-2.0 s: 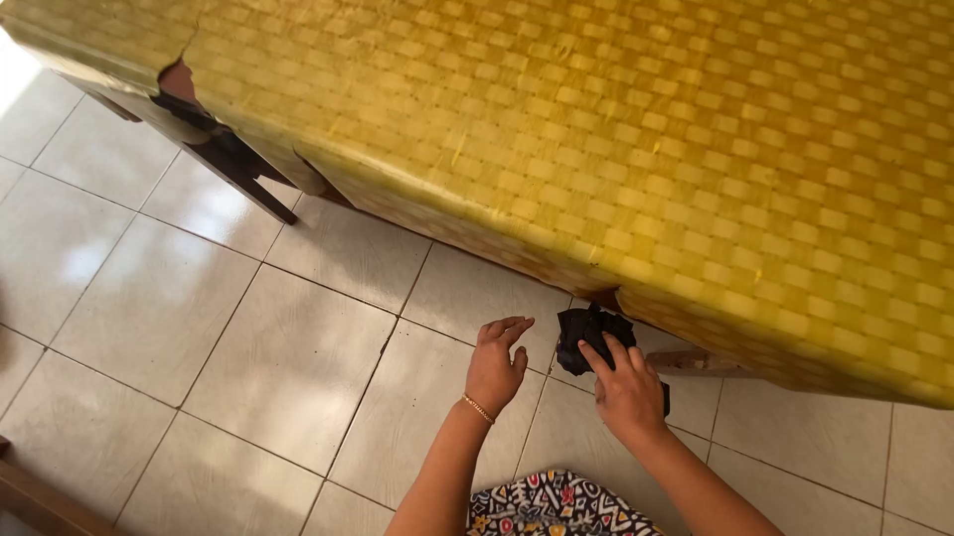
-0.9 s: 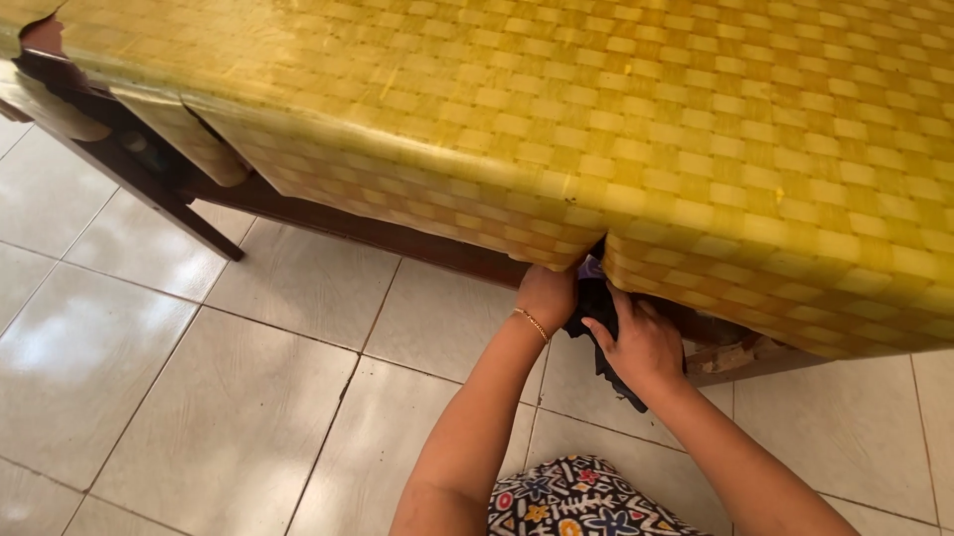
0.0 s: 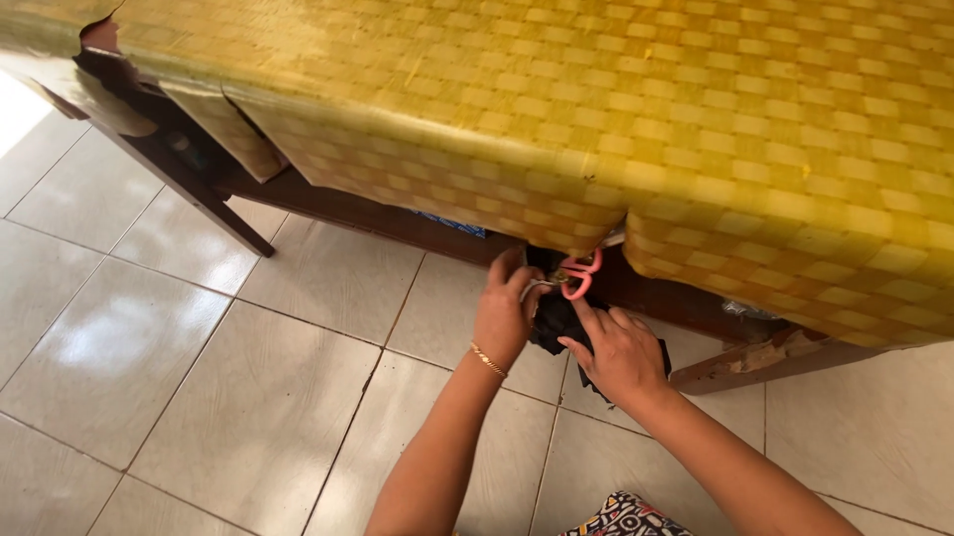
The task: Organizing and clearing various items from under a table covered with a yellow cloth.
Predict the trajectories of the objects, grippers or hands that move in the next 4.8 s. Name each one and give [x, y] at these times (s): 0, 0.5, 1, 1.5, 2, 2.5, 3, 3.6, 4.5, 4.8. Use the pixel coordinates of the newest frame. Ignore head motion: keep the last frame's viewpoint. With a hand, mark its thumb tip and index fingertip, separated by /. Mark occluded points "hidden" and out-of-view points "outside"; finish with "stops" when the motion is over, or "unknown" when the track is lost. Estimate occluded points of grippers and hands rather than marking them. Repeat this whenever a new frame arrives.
black cloth: [566, 325] [515, 336] [481, 341] [476, 337] [482, 267] [478, 258] [491, 276] [496, 300] [394, 402] [395, 403]
cup holding pink scissors and tools: [555, 280] [432, 320] [411, 341] [413, 346] [397, 346] stops
gray and blue cardboard box: [455, 225] [455, 225] [455, 225] [455, 225] [455, 225] [455, 225] [440, 222] [458, 230] [274, 294] [246, 344]
left hand: [543, 284]/[538, 272] [431, 341]/[425, 335] [414, 357]/[410, 355] [418, 365]/[411, 360] [367, 347]/[360, 329] [429, 263]/[409, 250] [406, 187]/[391, 172] [405, 194]/[400, 201] [251, 353]/[271, 343] [240, 403]/[248, 393]
right hand: [561, 343]/[576, 292] [503, 353]/[498, 322] [471, 361]/[464, 333] [467, 351]/[465, 320] [478, 208]/[485, 198] [485, 195]/[492, 180] [488, 230]/[494, 207] [505, 250]/[534, 216] [378, 363]/[380, 305] [374, 367]/[364, 323]

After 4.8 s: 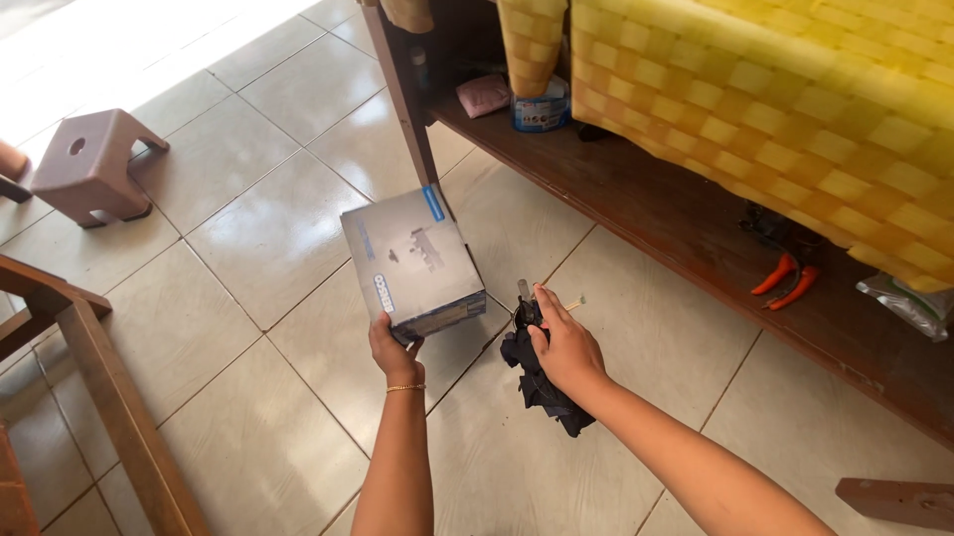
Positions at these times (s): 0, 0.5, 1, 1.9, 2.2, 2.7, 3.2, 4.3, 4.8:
black cloth: [540, 375] [542, 380] [576, 378] [713, 357] [729, 380] [762, 392] [752, 380] [630, 383] [630, 388]
gray and blue cardboard box: [413, 262] [430, 296] [429, 307] [442, 311] stops
orange-handled pruning shears: [789, 272] [789, 272] [789, 272] [789, 272] [789, 272] [778, 308] [792, 297] [450, 306] [464, 310]
thin metal tool: hidden hidden hidden [696, 305] [737, 346] [761, 329] hidden hidden [463, 288]
left hand: [380, 316]/[383, 312] [407, 341]/[402, 338] [407, 344]/[392, 347] [675, 304]/[673, 286] [680, 303]/[688, 302] [731, 324]/[729, 333] [754, 331]/[728, 309] [449, 332]/[438, 331] [467, 341]/[445, 329]
right hand: [531, 331]/[537, 283] [534, 333]/[539, 292] [576, 326]/[576, 302] [745, 314]/[744, 306] [761, 332]/[746, 321] [775, 331]/[758, 333] [756, 308]/[741, 330] [610, 326]/[611, 324] [610, 335]/[612, 334]

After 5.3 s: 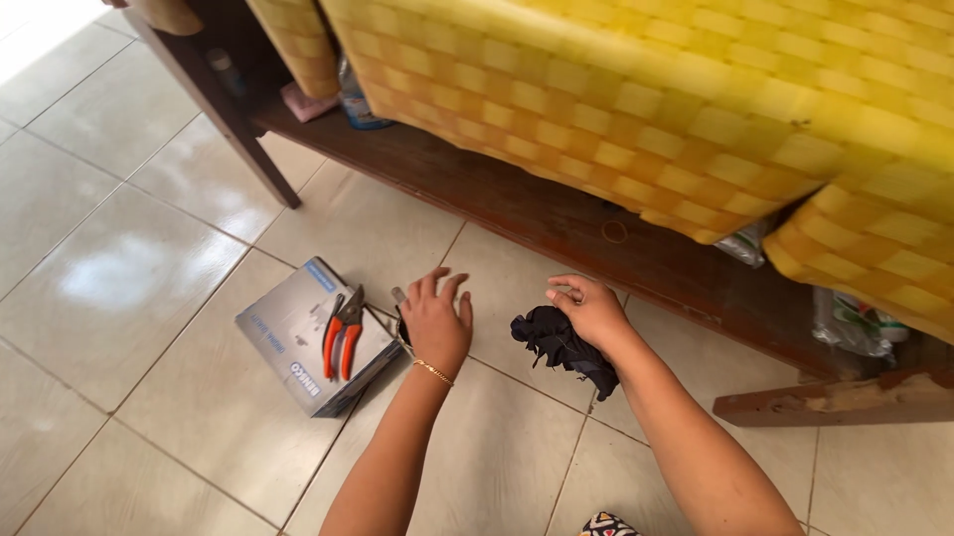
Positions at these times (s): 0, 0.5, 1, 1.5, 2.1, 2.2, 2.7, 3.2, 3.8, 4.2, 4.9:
black cloth: [563, 347] [605, 318] [594, 324] [608, 317] [595, 292] [588, 286] [609, 297] [579, 324] [511, 380] [466, 408] [475, 367]
small dark plastic device: hidden hidden hidden [520, 238] [529, 287] [526, 288] [530, 296] [562, 338] [476, 376] [434, 415] [444, 377]
rubber band: [614, 232] [614, 232] [614, 232] [614, 232] [614, 232] [615, 235] [619, 246] [559, 269] [486, 298] hidden hidden
small metal clip: [598, 184] [598, 184] [598, 184] [598, 184] [598, 184] [598, 184] [598, 184] [598, 184] [598, 184] [598, 184] [560, 206]
left hand: [465, 294]/[462, 273] [577, 234]/[575, 215] [592, 220]/[582, 188] [510, 227]/[520, 215] [511, 267]/[532, 271] [509, 269]/[531, 275] [513, 270]/[535, 281] [574, 301]/[579, 308] [504, 365]/[502, 359] [454, 390]/[457, 390] [462, 349]/[467, 352]
right hand: [549, 294]/[552, 280] [606, 268]/[616, 248] [600, 273]/[605, 276] [608, 263]/[623, 230] [612, 243]/[605, 233] [614, 212]/[615, 210] [628, 253]/[618, 256] [597, 277]/[597, 276] [481, 297]/[482, 291] [449, 317]/[443, 320] [580, 175]/[584, 153]

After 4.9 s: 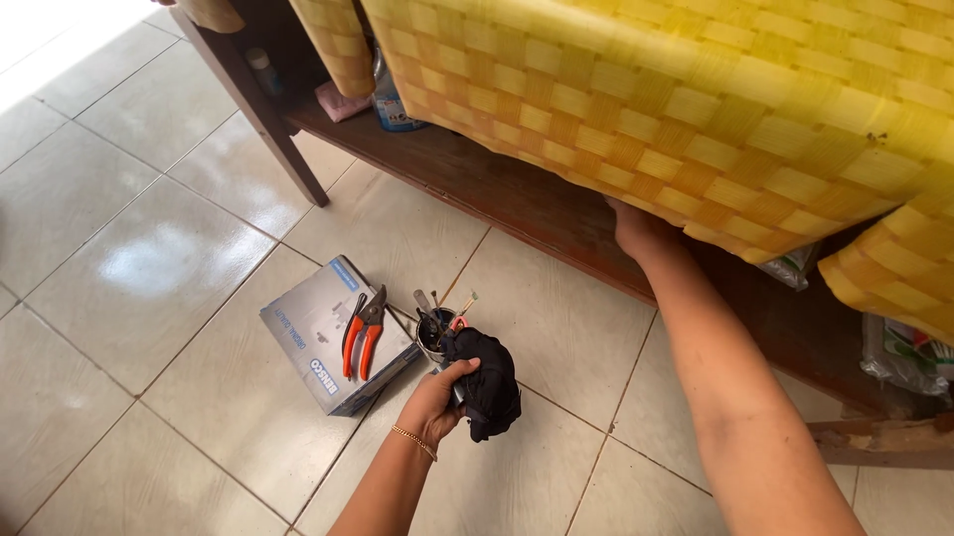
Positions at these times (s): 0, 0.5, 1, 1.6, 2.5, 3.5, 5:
black cloth: [486, 380] [434, 349] [398, 366] [502, 353] [532, 351] [396, 333] [544, 314]
small dark plastic device: [453, 387] [407, 370] [373, 387] [474, 364] [505, 358] [356, 343] [464, 372]
green and silver foil packet: [790, 265] [790, 265] [790, 265] [790, 265] [739, 262] [491, 298] [385, 354]
small metal clip: [585, 222] [553, 238] [455, 326] hidden hidden hidden hidden
left hand: [474, 361]/[479, 364] [417, 333]/[423, 328] [381, 350]/[382, 346] [493, 332]/[490, 328] [526, 334]/[521, 328] [387, 327]/[378, 335] [461, 329]/[481, 334]
right hand: [609, 193]/[615, 170] [554, 235]/[555, 229] [463, 328]/[457, 329] [672, 277]/[672, 268] [733, 295]/[737, 289] [514, 320]/[529, 289] [560, 328]/[580, 286]

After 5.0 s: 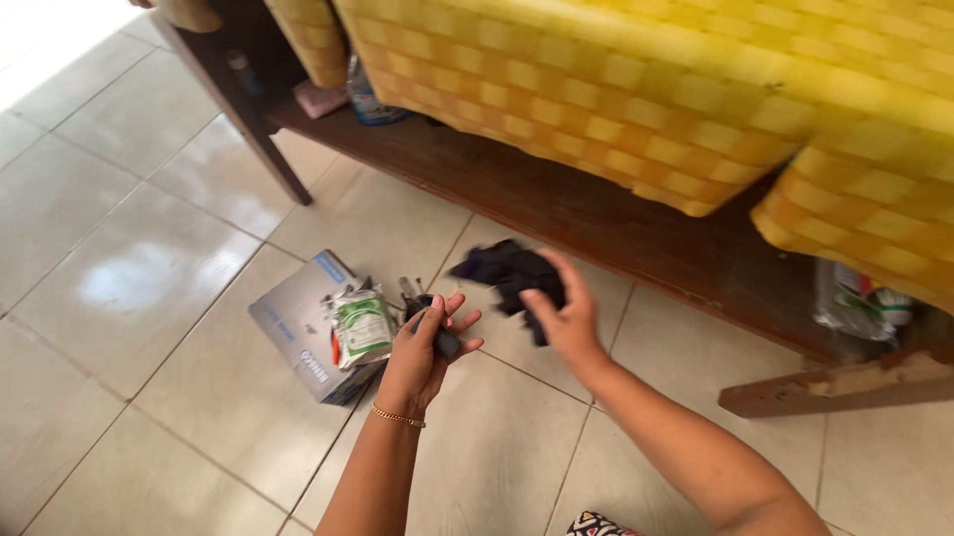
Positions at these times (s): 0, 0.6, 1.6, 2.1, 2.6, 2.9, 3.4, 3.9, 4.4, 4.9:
black cloth: [511, 280] [554, 208] [698, 258] [720, 279] [751, 307] [743, 300] [697, 282] [617, 229] [555, 190] [476, 189]
small dark plastic device: [440, 338] [455, 322] [526, 315] [572, 330] [578, 334] [569, 329] [516, 321] [441, 320] [375, 307] [395, 308]
left hand: [434, 297]/[454, 303] [456, 286]/[465, 292] [530, 282]/[540, 293] [576, 296]/[585, 309] [585, 298]/[592, 310] [575, 296]/[581, 308] [523, 289]/[531, 302] [450, 287]/[459, 296] [372, 287]/[386, 286] [388, 287]/[400, 283]
right hand: [527, 291]/[543, 251] [515, 214]/[520, 172] [685, 286]/[684, 254] [714, 303]/[715, 269] [721, 305]/[735, 266] [761, 300]/[769, 277] [663, 222]/[676, 199] [612, 237]/[618, 202] [573, 214]/[565, 184] [502, 213]/[482, 187]

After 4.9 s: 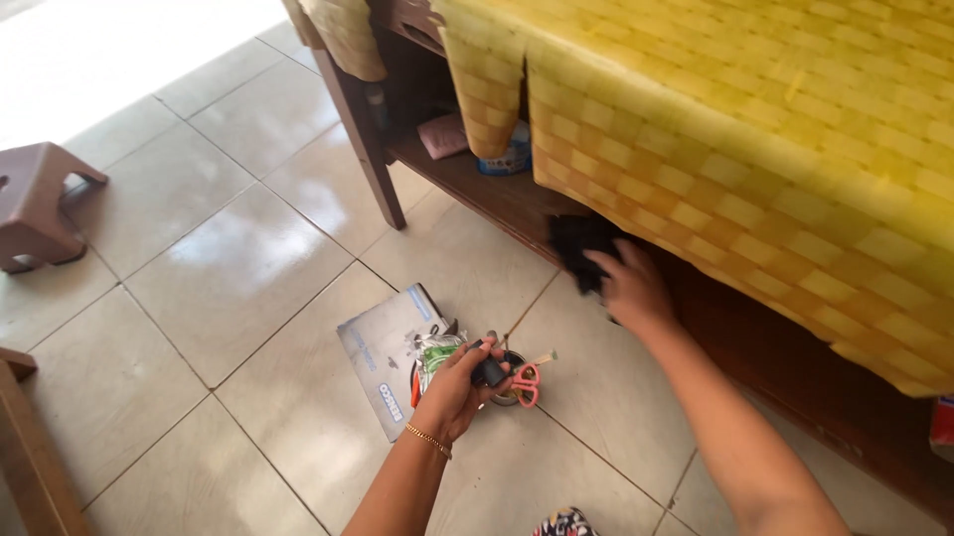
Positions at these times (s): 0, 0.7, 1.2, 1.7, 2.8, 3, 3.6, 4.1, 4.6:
black cloth: [584, 250] [589, 261] [566, 244] [483, 249] [533, 216] [528, 216] [513, 223] [429, 302] [382, 318]
small dark plastic device: [489, 369] [492, 337] [454, 345] [426, 322] [528, 375] [529, 381] [530, 392] stops
spray bottle with blue label: [507, 153] [507, 153] [507, 153] [507, 153] [507, 153] [507, 153] [507, 153] [507, 153] [488, 131]
left hand: [482, 343]/[493, 339] [491, 314]/[496, 314] [440, 319]/[450, 319] [410, 304]/[423, 303] [517, 383]/[520, 356] [515, 387]/[523, 366] [517, 333]/[509, 314] [414, 276]/[412, 268] [366, 294]/[365, 283]
right hand: [608, 280]/[591, 250] [596, 260]/[597, 227] [585, 264]/[584, 228] [509, 240]/[487, 219] [547, 237]/[541, 209] [542, 240]/[535, 212] [529, 242]/[521, 213] [486, 189]/[536, 162] [480, 164]/[541, 133]

